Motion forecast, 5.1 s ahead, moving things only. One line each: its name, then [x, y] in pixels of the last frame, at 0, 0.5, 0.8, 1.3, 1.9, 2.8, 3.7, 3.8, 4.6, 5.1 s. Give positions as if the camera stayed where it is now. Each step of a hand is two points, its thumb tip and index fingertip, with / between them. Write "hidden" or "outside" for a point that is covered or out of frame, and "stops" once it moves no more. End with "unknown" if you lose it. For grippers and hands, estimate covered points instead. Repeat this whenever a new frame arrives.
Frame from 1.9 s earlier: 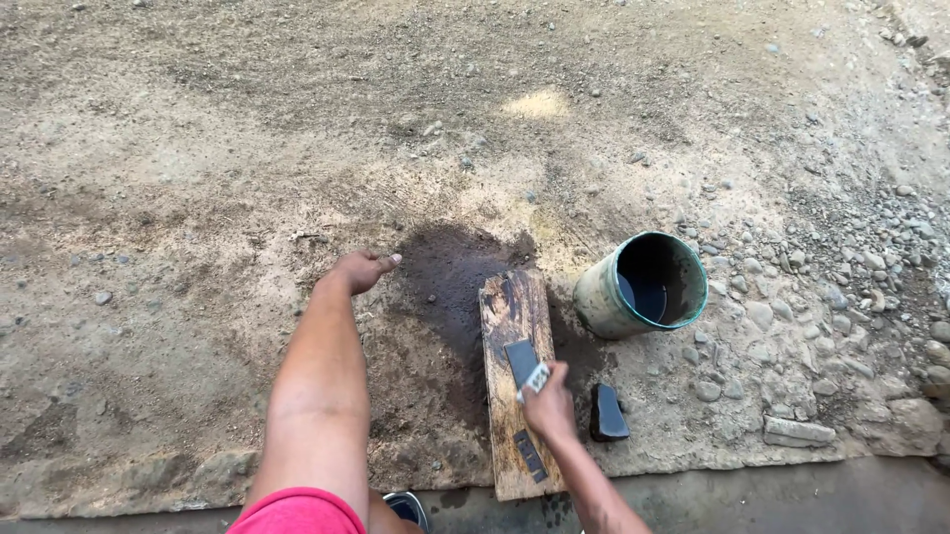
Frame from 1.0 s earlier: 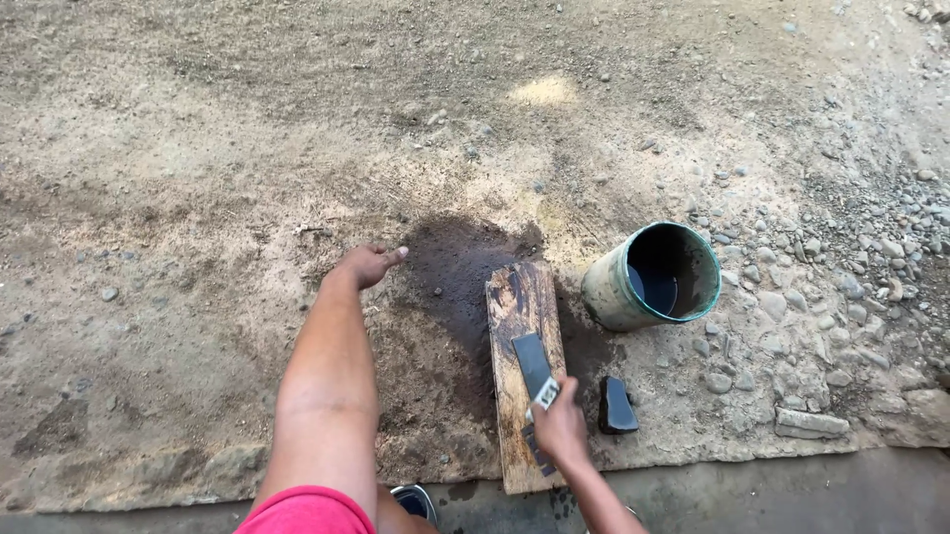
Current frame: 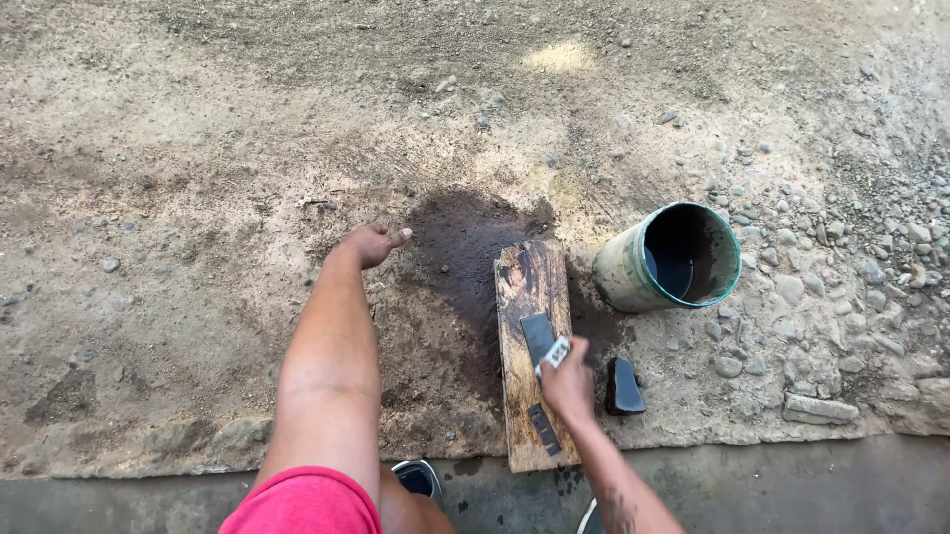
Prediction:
silver metal clipper blade: [555, 353] [549, 333] [545, 373] [547, 356] [535, 328] [538, 344] [544, 368] [544, 371] [539, 368] [541, 356]
left hand: [409, 235]/[385, 233] [398, 237]/[378, 237] [336, 249]/[332, 244] [235, 256]/[250, 260] [299, 234]/[309, 243] [309, 238]/[318, 239] [314, 233]/[321, 236] [315, 234]/[325, 238] [317, 231]/[325, 231] [325, 232]/[329, 235]
right hand: [547, 359]/[569, 339] [542, 345]/[565, 320] [541, 376]/[562, 349] [539, 359]/[561, 336] [531, 336]/[551, 315] [538, 353]/[555, 332] [541, 364]/[558, 346] [542, 365]/[558, 346] [538, 367]/[555, 343] [537, 357]/[552, 337]

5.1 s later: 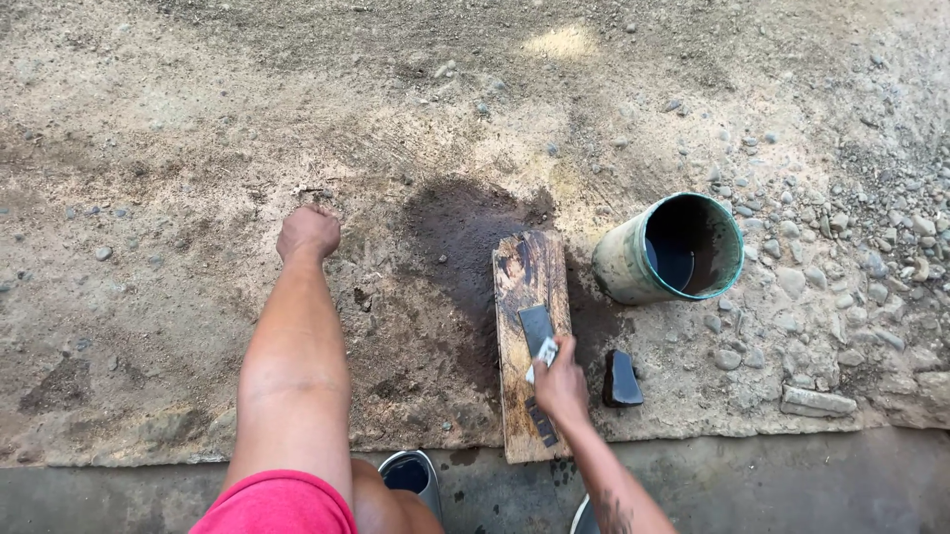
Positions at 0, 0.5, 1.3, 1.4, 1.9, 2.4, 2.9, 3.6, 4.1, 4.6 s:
silver metal clipper blade: [545, 355] [543, 338] [552, 356] [552, 372] [555, 354] [548, 325] [546, 327] [546, 343] [544, 364] [562, 347]
right hand: [541, 355]/[557, 336] [540, 347]/[557, 333] [551, 363]/[569, 348] [550, 372]/[570, 356] [551, 355]/[570, 340] [547, 335]/[565, 320] [545, 339]/[563, 322] [545, 348]/[563, 332] [551, 361]/[582, 339] [660, 234]/[660, 228]

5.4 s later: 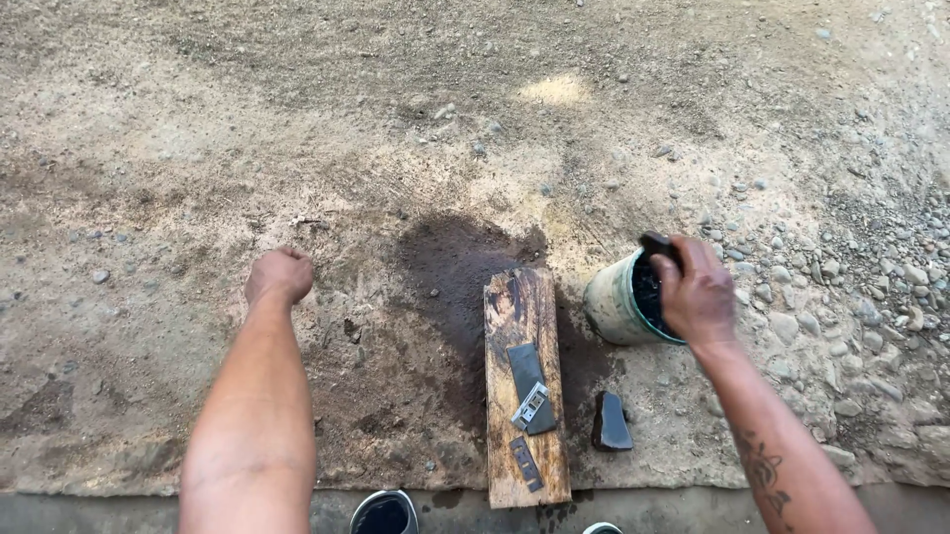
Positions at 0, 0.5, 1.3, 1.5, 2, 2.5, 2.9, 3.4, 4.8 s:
silver metal clipper blade: [530, 405] [530, 405] [561, 396] [544, 413] [542, 419] [545, 395] [542, 397] [536, 375] [547, 412]
short flat dark whetstone: [659, 246] [536, 327] stops
left hand: [299, 267]/[310, 270] [302, 268]/[310, 266] [349, 258]/[355, 256] [349, 258]/[355, 256] [353, 258]/[354, 262] [351, 257]/[355, 262] [347, 256]/[352, 257] [350, 259]/[354, 265] [357, 259]/[359, 262]
right hand: [651, 261]/[664, 246] [548, 323]/[561, 301] [554, 398]/[581, 380] [537, 424]/[566, 396] [534, 425]/[556, 400] [535, 409]/[559, 384] [535, 413]/[554, 389] [529, 396]/[549, 373] [537, 412]/[560, 391]

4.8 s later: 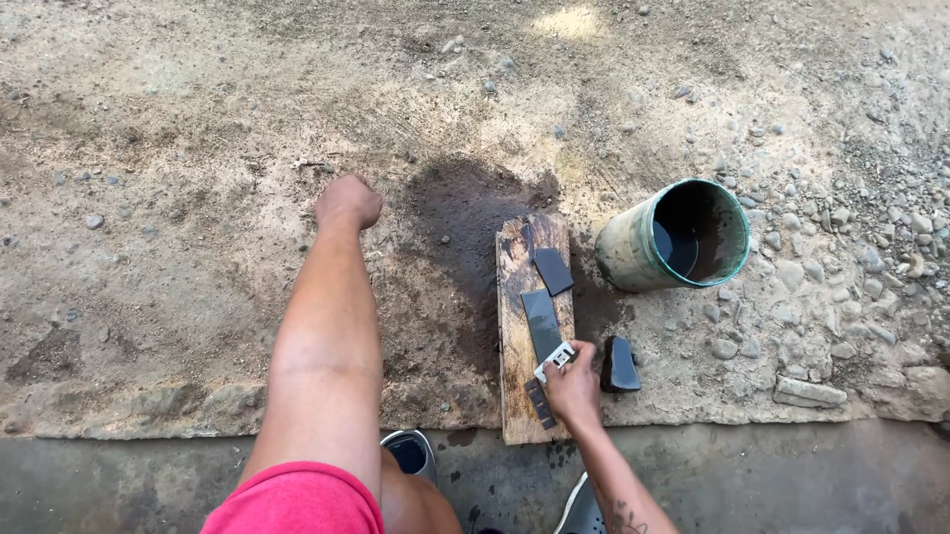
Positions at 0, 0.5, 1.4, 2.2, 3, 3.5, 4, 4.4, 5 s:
silver metal clipper blade: [557, 359] [557, 348] [549, 331] [551, 336] [553, 331] [565, 359] [567, 343] [564, 345] [560, 346]

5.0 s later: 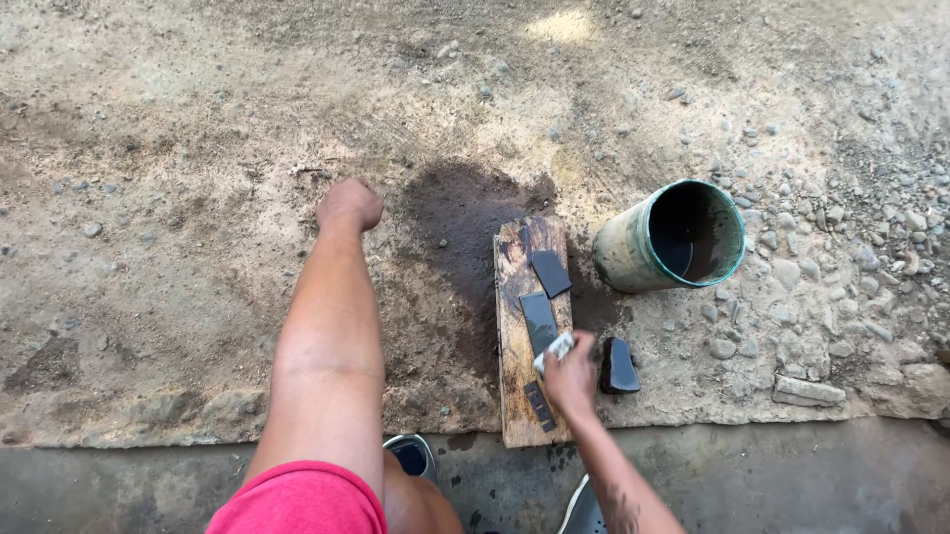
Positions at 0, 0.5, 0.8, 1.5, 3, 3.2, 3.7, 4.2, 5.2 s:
silver metal clipper blade: [557, 349] [558, 357] [555, 350] [554, 316] [551, 331] [553, 322] [553, 346] [554, 342] [551, 314]
right hand: [553, 349]/[574, 332] [554, 356]/[577, 338] [552, 352]/[576, 332] [548, 329]/[569, 312] [547, 341]/[565, 322] [550, 335]/[560, 324] [546, 347]/[554, 337] [546, 354]/[556, 343] [549, 329]/[556, 320]

